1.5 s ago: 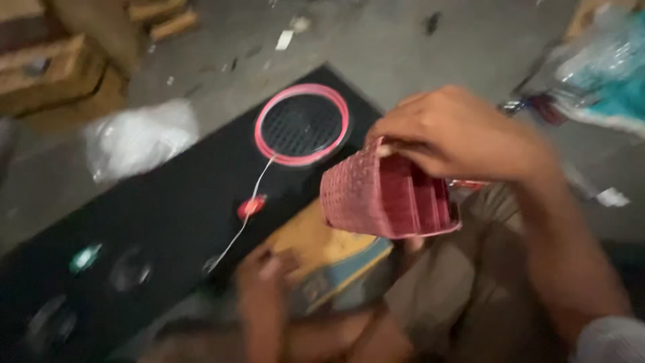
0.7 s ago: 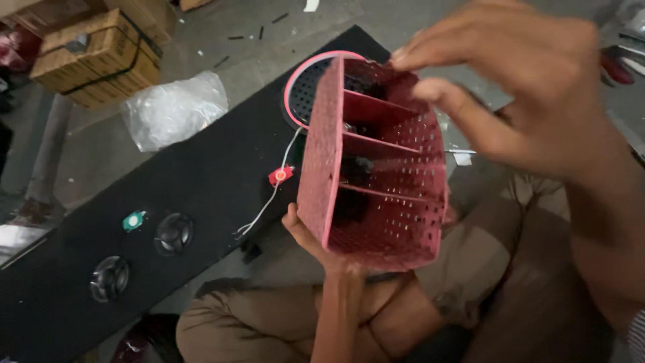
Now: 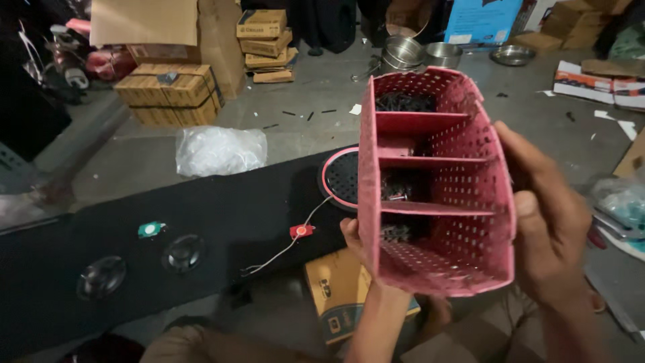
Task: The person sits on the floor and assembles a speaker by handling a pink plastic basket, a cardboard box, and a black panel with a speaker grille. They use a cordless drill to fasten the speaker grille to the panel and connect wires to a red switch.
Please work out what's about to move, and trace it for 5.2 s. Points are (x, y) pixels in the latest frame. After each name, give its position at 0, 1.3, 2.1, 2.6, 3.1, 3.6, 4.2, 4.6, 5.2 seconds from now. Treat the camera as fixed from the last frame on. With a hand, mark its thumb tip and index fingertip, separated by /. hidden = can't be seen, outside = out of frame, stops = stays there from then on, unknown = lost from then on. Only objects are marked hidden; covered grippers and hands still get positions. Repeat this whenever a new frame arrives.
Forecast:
pink plastic basket: (435, 182) (416, 132) (398, 152) (407, 253) (389, 260) (380, 272) (386, 268) (376, 253) (367, 251)
left hand: (356, 220)/(389, 187) (338, 180)/(366, 153) (314, 181)/(337, 160) (343, 257)/(369, 243) (345, 272)/(364, 257) (333, 270)/(354, 257) (334, 268)/(349, 257) (328, 266)/(340, 256) (321, 267)/(339, 256)
right hand: (520, 193)/(506, 132) (530, 165)/(487, 75) (595, 249)/(545, 190) (403, 334)/(390, 314) (364, 335)/(369, 280) (372, 352)/(375, 295) (370, 337)/(371, 290) (381, 331)/(375, 319) (391, 321)/(372, 305)

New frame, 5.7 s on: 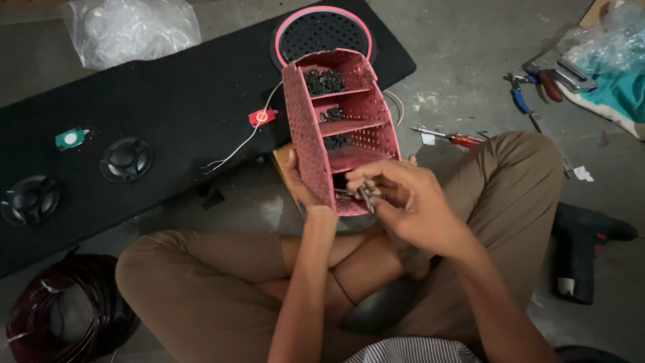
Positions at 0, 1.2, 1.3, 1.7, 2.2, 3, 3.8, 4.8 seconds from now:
pink plastic basket: (340, 129) (342, 128) (343, 129) (340, 127) (346, 135) (346, 127) (485, 62) (475, 52)
dark cordless drill: (584, 242) (584, 242) (584, 242) (584, 242) (584, 242) (584, 242) (584, 242) (593, 231)
short metal bit: (367, 198) (385, 153) (385, 155) (401, 155) (422, 153) hidden hidden hidden
left hand: (291, 155)/(310, 139) (294, 150)/(329, 126) (295, 150)/(326, 125) (293, 148)/(323, 121) (297, 150)/(316, 138) (302, 151)/(321, 134) (364, 140)/(368, 130) (370, 143)/(372, 141)
right hand: (377, 205)/(353, 177) (401, 152)/(386, 145) (399, 154)/(386, 146) (418, 146)/(406, 143) (427, 146)/(411, 133) (386, 157)/(393, 141) (514, 50)/(521, 46) (559, 251)/(609, 254)

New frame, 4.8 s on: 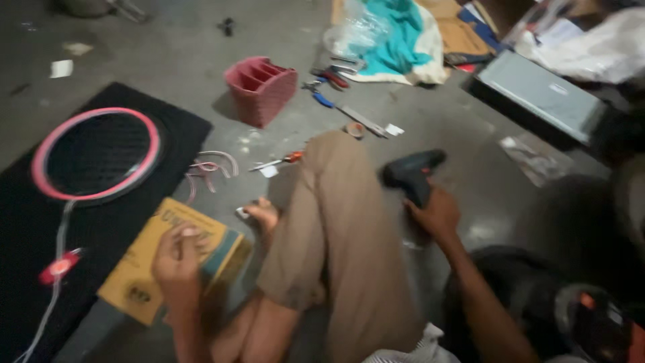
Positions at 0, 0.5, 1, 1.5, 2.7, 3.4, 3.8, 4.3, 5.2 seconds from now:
dark cordless drill: (413, 176) (466, 144) (415, 162) (405, 177) stops
short metal bit: hidden hidden hidden (303, 129) (123, 247) (128, 250) (125, 258) (140, 266) hidden
left hand: (189, 232)/(194, 227) (191, 234)/(195, 226) (188, 226)/(193, 225) (193, 245)/(197, 239) (117, 257)/(119, 247) (115, 257)/(123, 258) (105, 268)/(115, 262) (117, 276)/(120, 257) (82, 315)/(97, 313)
right hand: (406, 204)/(433, 185) (459, 156)/(457, 163) (408, 191)/(433, 177) (312, 134)/(301, 120) (148, 235)/(140, 229) (153, 240)/(142, 234) (196, 125)/(154, 158) (173, 207)/(173, 222) (194, 205)/(193, 211)

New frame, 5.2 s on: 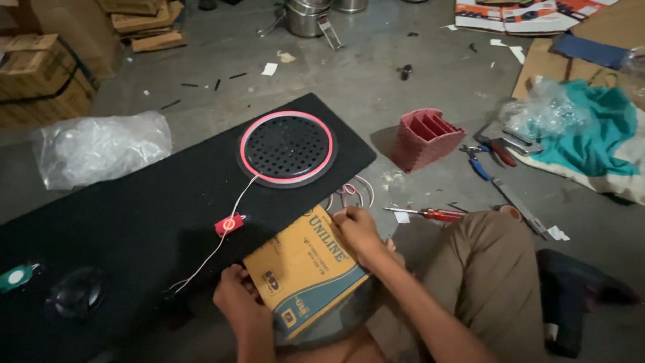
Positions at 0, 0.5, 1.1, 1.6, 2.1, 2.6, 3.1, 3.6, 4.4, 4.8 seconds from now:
long twist drill bit: hidden hidden hidden hidden hidden hidden hidden hidden (549, 220) (546, 204)
left hand: (230, 265)/(239, 270) (226, 259)/(237, 267) (219, 254)/(236, 265) (219, 254)/(236, 266) (214, 256)/(234, 265) (213, 257)/(226, 255) (214, 255)/(232, 260) (208, 249)/(235, 244) (218, 234)/(230, 231) (279, 228)/(286, 222)
right hand: (337, 215)/(333, 220) (336, 218)/(333, 223) (336, 218)/(332, 223) (336, 218)/(333, 221) (333, 217)/(330, 220) (332, 219)/(329, 222) (332, 219)/(329, 223) (333, 216)/(330, 218) (336, 218)/(334, 220) (512, 161)/(514, 158)

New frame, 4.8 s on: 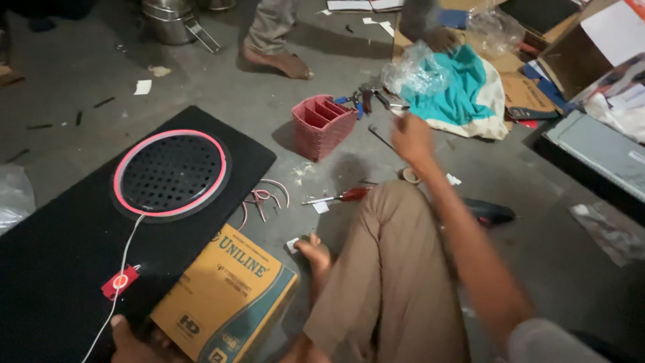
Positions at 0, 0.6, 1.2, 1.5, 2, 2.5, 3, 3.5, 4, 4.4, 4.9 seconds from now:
dark cordless drill: (486, 214) (486, 214) (486, 214) (486, 214) (486, 214) (486, 214) (486, 214) (486, 214) (474, 219) (470, 214) (472, 214)
short metal bit: hidden (314, 249) (190, 293) (127, 337) outside outside hidden hidden hidden hidden hidden
long twist drill bit: (428, 164) (418, 141) (247, 215) (255, 229) (259, 265) (264, 266) (258, 249) (288, 216) (263, 247) (284, 204) hidden
left hand: (180, 268)/(189, 257) (304, 244)/(297, 234) (268, 242)/(265, 234) (251, 247)/(258, 231) (246, 251)/(254, 236) (245, 253)/(252, 236) (287, 204)/(288, 205) (279, 204)/(309, 193) (284, 222)/(292, 197) (296, 204)/(294, 200) (356, 211)/(356, 211)
right hand: (397, 131)/(398, 128) (412, 157)/(414, 161) (290, 228)/(279, 207) (290, 237)/(280, 218) (293, 257)/(282, 239) (296, 254)/(282, 240) (290, 248)/(281, 236) (306, 220)/(301, 209) (442, 216)/(491, 206) (450, 219)/(482, 202) (456, 210)/(485, 199)

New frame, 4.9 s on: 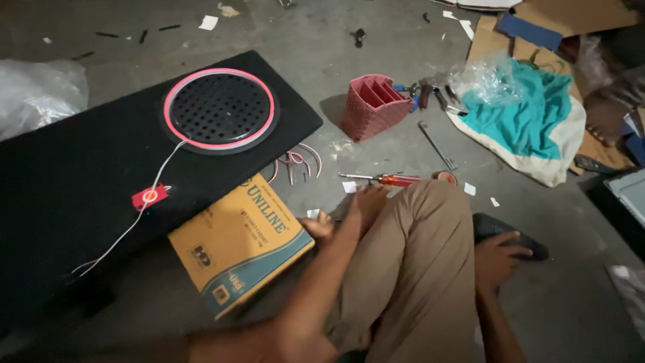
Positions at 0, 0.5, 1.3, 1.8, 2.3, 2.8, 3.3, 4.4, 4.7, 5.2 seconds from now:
dark cordless drill: (504, 242) (501, 238) (565, 247) (372, 280) (289, 306) (250, 319) (311, 304) (321, 289) (235, 259) (259, 224)
short metal bit: hidden hidden (327, 183) (200, 259) outside outside outside hidden hidden hidden
thin metal bit: hidden (551, 256) (431, 243) (280, 227) (157, 243) (130, 257) (215, 176) (316, 231) (338, 244) (338, 244)
left hand: (384, 204)/(384, 204) (384, 212)/(384, 209) (339, 174)/(340, 145) (248, 214)/(248, 207) (236, 185)/(269, 177) (243, 200)/(233, 199) (260, 150)/(276, 171) (229, 200)/(225, 205) (183, 151)/(206, 171) (233, 139)/(230, 155)
right hand: (488, 233)/(525, 231) (491, 237)/(519, 231) (539, 231)/(539, 225) (347, 284)/(342, 265) (284, 299)/(292, 260) (254, 301)/(263, 266) (289, 298)/(292, 280) (294, 287)/(300, 266) (233, 264)/(238, 225) (249, 244)/(254, 232)

